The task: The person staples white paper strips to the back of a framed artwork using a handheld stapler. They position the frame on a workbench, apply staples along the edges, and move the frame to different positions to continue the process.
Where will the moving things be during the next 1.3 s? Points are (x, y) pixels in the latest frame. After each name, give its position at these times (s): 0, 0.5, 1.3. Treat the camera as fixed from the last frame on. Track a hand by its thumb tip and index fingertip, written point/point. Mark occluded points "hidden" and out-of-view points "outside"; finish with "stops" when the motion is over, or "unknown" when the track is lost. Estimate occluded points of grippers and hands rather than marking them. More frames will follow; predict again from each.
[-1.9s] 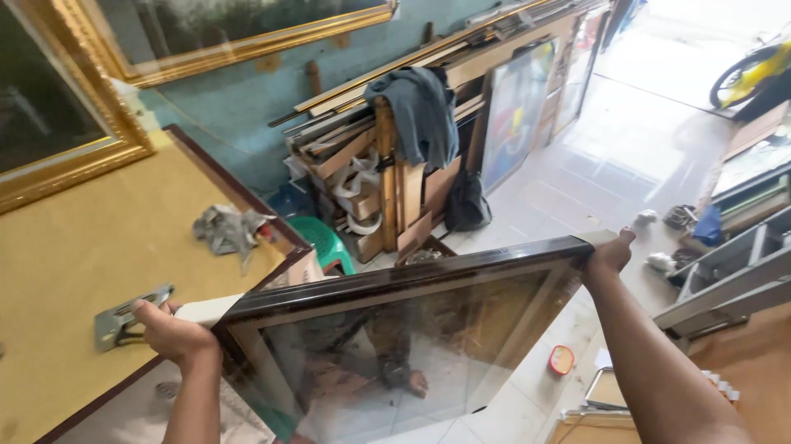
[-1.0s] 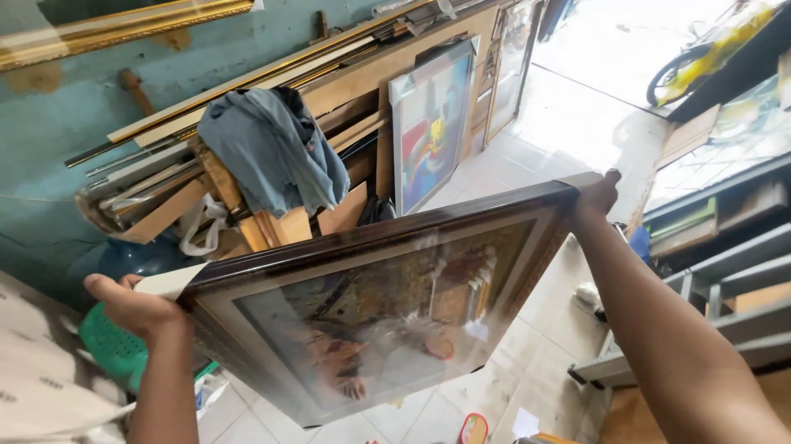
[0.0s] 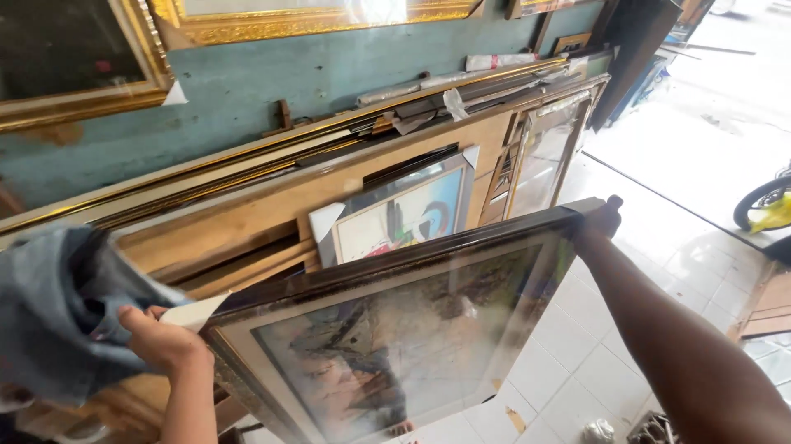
village painting in dark brown frame: (402, 335) (462, 232) (445, 200)
left hand: (123, 312)/(158, 322) (281, 206)/(304, 219) (309, 176)/(323, 189)
right hand: (614, 201)/(593, 206) (609, 145)/(586, 144) (505, 120)/(500, 138)

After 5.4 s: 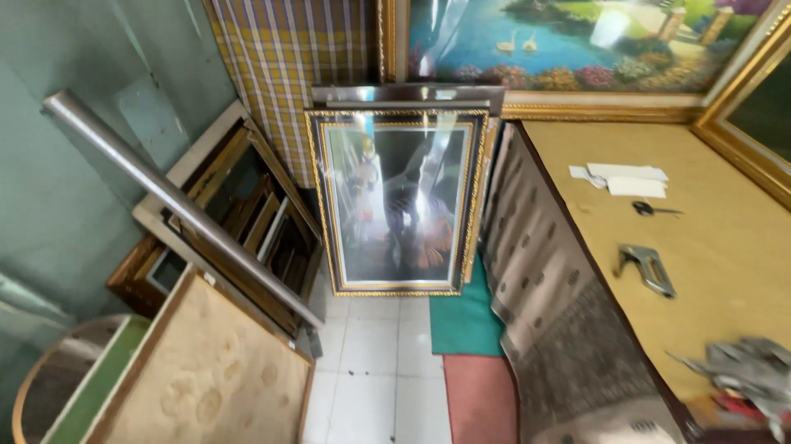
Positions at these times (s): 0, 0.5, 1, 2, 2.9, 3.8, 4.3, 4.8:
fish picture in black and gold frame: (395, 203) (395, 203) (395, 203) (387, 181) (433, 202) (515, 241) (525, 246) (530, 259)

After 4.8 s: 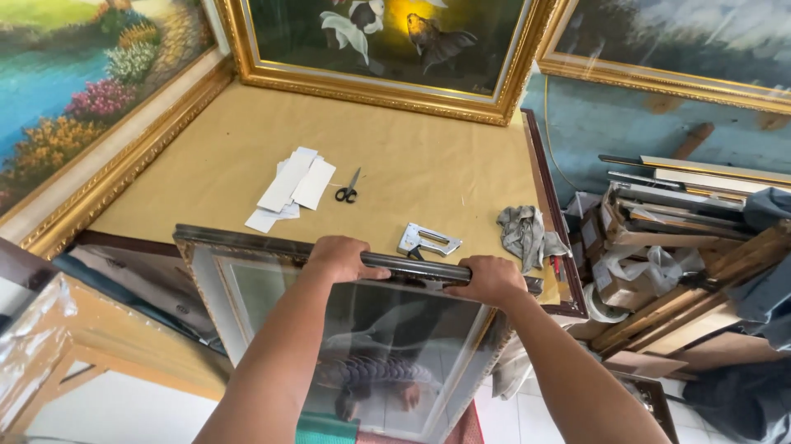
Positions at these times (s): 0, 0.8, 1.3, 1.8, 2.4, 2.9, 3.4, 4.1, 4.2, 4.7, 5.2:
fish picture in black and gold frame: (358, 345) (356, 332) (337, 270) (322, 280) (353, 296) (381, 312) (394, 316) (392, 317) (392, 318) (394, 325) (377, 320)
white paper strip with black back: (314, 183) (314, 183) (313, 178) (356, 165) (513, 248) (514, 289) (506, 292) (502, 282) stops
left hand: (386, 274)/(364, 261) (384, 277)/(361, 265) (357, 225)/(353, 238) (356, 255)/(345, 258) (424, 233)/(417, 245) (519, 287)/(506, 272) (532, 293)/(506, 262) (531, 290)/(507, 278) (532, 288)/(505, 281) (532, 296)/(512, 272) (529, 308)/(518, 273)
right hand: (447, 293)/(462, 279) (432, 237)/(439, 242) (292, 196)/(296, 168) (359, 157)/(358, 161) (536, 256)/(539, 249) (548, 309)/(556, 304) (531, 311)/(546, 318) (524, 308)/(548, 290) (526, 306)/(544, 286) (510, 304)/(522, 282) (518, 310)/(537, 270)

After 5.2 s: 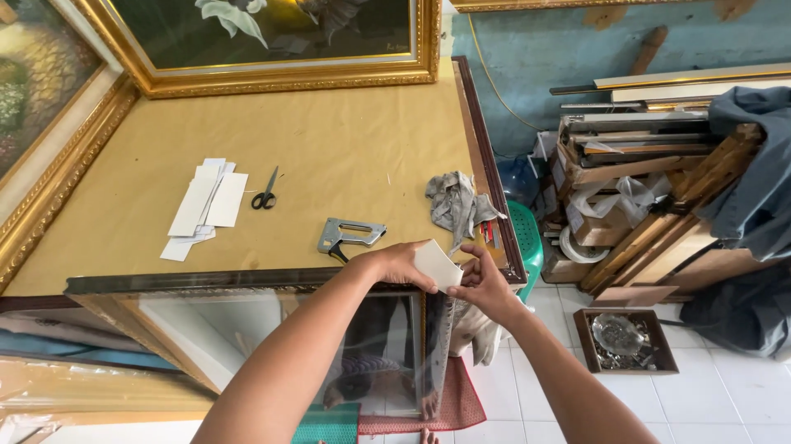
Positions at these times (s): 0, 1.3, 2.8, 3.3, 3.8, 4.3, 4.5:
fish picture in black and gold frame: (278, 345) (274, 356) outside outside outside outside outside
metal staple gun: (350, 236) (388, 196) outside outside outside outside outside
white paper strip with black back: (438, 265) (450, 292) outside outside outside outside outside
left hand: (445, 297)/(442, 256) (445, 324)/(439, 290) outside outside outside outside outside
right hand: (448, 296)/(467, 247) (368, 206)/(391, 213) outside outside outside outside outside

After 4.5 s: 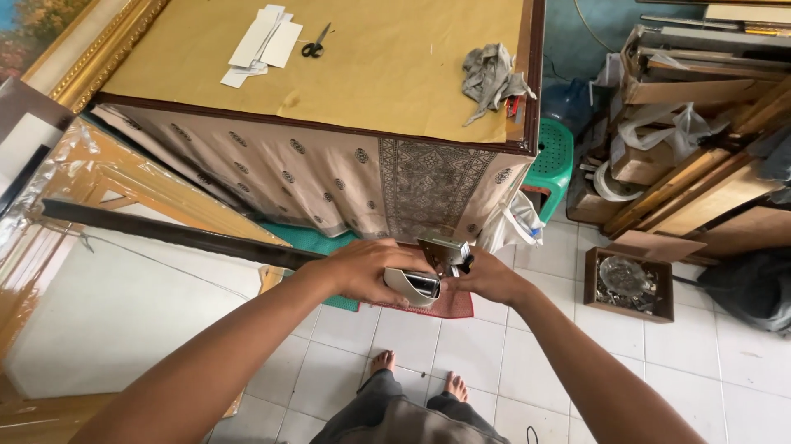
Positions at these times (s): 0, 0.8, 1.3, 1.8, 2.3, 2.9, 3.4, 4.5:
fish picture in black and gold frame: (247, 250) (260, 302) (264, 302) (261, 299) (265, 327) (275, 331) (274, 315) (266, 200)
metal staple gun: (445, 257) (472, 351) (468, 360) (472, 353) (466, 329) (461, 346) (483, 301) (432, 103)
white paper strip with black back: (410, 287) (401, 356) (400, 359) (401, 357) (404, 376) (405, 381) (411, 354) (430, 181)
left hand: (407, 306)/(434, 272) (397, 376)/(425, 336) (395, 379)/(422, 338) (397, 376)/(425, 336) (397, 397)/(413, 349) (400, 403)/(408, 358) (407, 374)/(413, 330) (427, 184)/(421, 181)
right hand: (423, 283)/(441, 272) (467, 294)/(451, 340) (468, 307)/(462, 347) (460, 304)/(460, 348) (473, 333)/(463, 325) (440, 319)/(453, 330) (460, 294)/(483, 304) (420, 129)/(426, 103)

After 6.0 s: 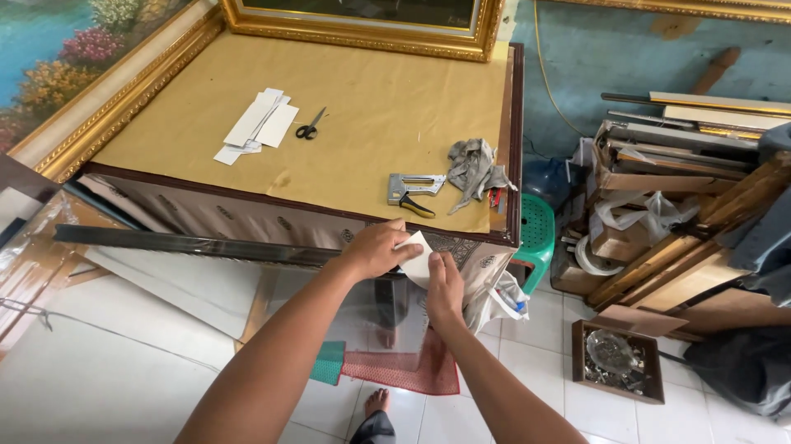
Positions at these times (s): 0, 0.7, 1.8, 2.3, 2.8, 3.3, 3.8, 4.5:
fish picture in black and gold frame: (253, 314) (268, 319) (275, 298) (297, 308) (326, 353) (320, 358) (322, 366) (311, 368)
metal staple gun: (415, 190) (415, 190) (415, 190) (418, 187) (418, 292) (448, 366) (454, 339) (455, 353)
white paper strip with black back: (418, 258) (426, 256) (427, 263) (438, 325) (431, 391) (434, 408) stops
left hand: (421, 245)/(396, 261) (422, 258)/(414, 252) (429, 263)/(420, 255) (428, 318)/(420, 313) (420, 390)/(413, 375) (419, 407)/(411, 392) (423, 402)/(411, 384) (424, 403)/(412, 386)
right hand: (438, 254)/(428, 264) (419, 263)/(431, 264) (440, 248)/(428, 257) (417, 224)/(417, 184) (421, 301)/(407, 296) (420, 350)/(429, 362) (459, 333)/(442, 347) (448, 357)/(449, 334)

